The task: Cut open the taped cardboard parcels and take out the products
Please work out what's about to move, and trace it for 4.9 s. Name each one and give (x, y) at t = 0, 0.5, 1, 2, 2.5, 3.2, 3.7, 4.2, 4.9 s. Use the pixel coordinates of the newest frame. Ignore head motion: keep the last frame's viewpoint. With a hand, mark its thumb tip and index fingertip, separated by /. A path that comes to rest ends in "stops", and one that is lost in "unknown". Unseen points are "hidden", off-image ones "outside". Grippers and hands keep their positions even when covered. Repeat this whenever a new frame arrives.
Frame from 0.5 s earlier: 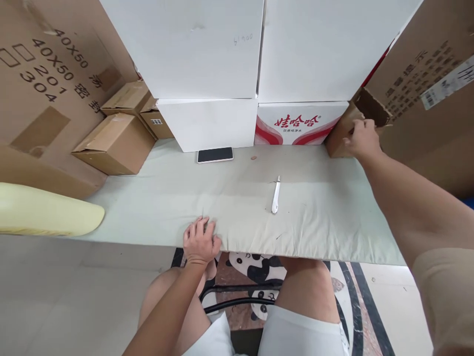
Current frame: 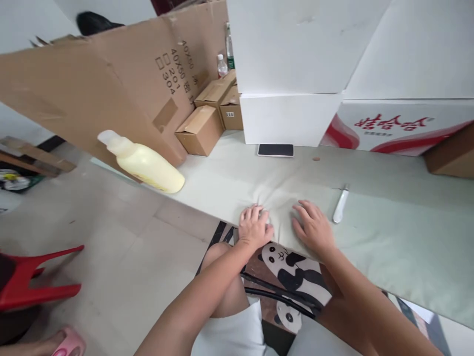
small taped cardboard parcel: (200, 130) (206, 125) (207, 126) (309, 188) (307, 185) (312, 197) stops
white utility knife: (341, 204) (341, 204) (341, 204) (340, 198) (349, 184) (421, 216) (426, 220) (425, 221) (375, 202)
left hand: (268, 226)/(269, 216) (210, 125)/(206, 132) (207, 132)/(189, 125) (278, 202)/(272, 181) (278, 194)/(273, 178) (283, 202)/(275, 187) (283, 202)/(274, 188) (281, 202)/(273, 188) (270, 196)/(269, 179)
right hand: (297, 217)/(295, 207) (294, 216)/(293, 208) (294, 215)/(293, 209) (340, 202)/(344, 196) (343, 197)/(348, 187) (398, 203)/(385, 200) (372, 205)/(370, 211) (373, 204)/(372, 212) (366, 208)/(371, 198)

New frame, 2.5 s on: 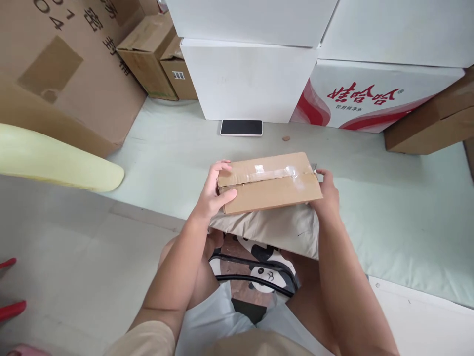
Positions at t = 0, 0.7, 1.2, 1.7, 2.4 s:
small taped cardboard parcel: (268, 183) (271, 198) stops
white utility knife: (315, 170) (384, 224) (384, 220) (384, 221) (337, 188)
left hand: (237, 194)/(231, 172) (241, 205)/(234, 184) (241, 206)/(232, 185) (239, 203)/(232, 185) (223, 200)/(224, 174)
right hand: (308, 185)/(313, 173) (364, 210)/(350, 204) (335, 204)/(332, 210) (336, 203)/(334, 212) (329, 195)/(334, 184)

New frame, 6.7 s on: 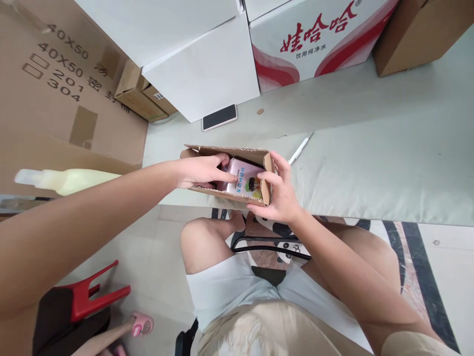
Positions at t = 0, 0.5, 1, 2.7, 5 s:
small taped cardboard parcel: (228, 175) (270, 177) (232, 147) (232, 147) hidden
pink product box: (243, 179) (221, 200) (194, 226) (418, 91) (261, 64)
right hand: (245, 206)/(253, 178) (249, 200)/(269, 169) (251, 188)/(263, 156) (441, 92)/(443, 95) unknown

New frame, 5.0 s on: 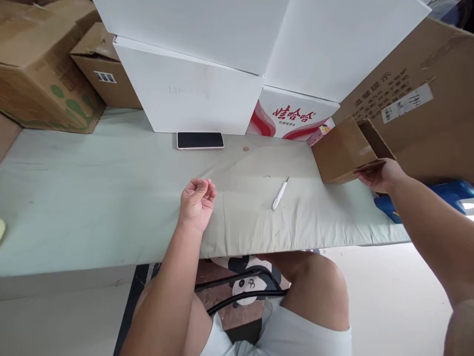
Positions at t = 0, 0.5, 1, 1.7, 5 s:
larger cardboard parcel with green print: (46, 74) (46, 74) (46, 74) (52, 89) (294, 213)
white utility knife: (280, 194) (280, 194) (280, 194) hidden (339, 240)
left hand: (209, 180)/(200, 184) (209, 173)/(204, 180) (148, 185)/(151, 197) (112, 197)/(127, 207) (260, 221)/(250, 202)

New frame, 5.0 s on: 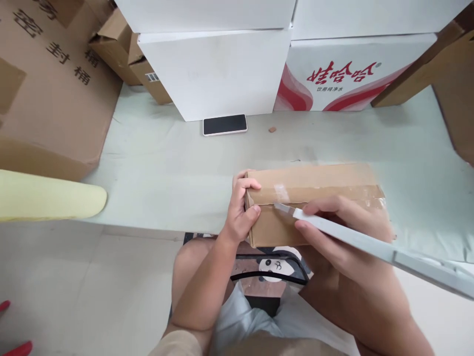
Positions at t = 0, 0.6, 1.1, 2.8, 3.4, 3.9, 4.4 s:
larger cardboard parcel with green print: (315, 205) (307, 206) (310, 205) (322, 212) (310, 233) (332, 242) (286, 255)
white utility knife: (374, 247) (372, 241) (427, 219) hidden hidden hidden hidden
left hand: (263, 211)/(259, 189) (261, 211)/(259, 190) (258, 208)/(255, 186) (253, 220)/(260, 196) (247, 202)/(248, 200) (239, 245)/(236, 232) (201, 234)/(194, 227)
right hand: (295, 223)/(306, 225) (299, 211)/(309, 223) (422, 207)/(425, 231) (391, 197)/(374, 199) (365, 261)/(319, 232) (448, 278)/(392, 244) (385, 255)/(357, 231)

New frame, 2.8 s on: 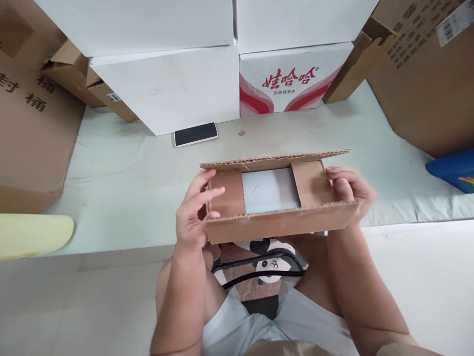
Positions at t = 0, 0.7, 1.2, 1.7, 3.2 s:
larger cardboard parcel with green print: (276, 198) (261, 216) (274, 219) (254, 235) (225, 211)
pale blue product box: (270, 190) (270, 190) (270, 190) (270, 190) (252, 198)
left hand: (216, 217)/(224, 194) (210, 201)/(215, 200) (194, 239)/(202, 231) (166, 240)/(162, 234) (153, 204)/(154, 211)
right hand: (336, 176)/(327, 181) (318, 234)/(283, 218) (374, 232)/(334, 214) (335, 227)/(315, 211) (268, 232)/(269, 193)

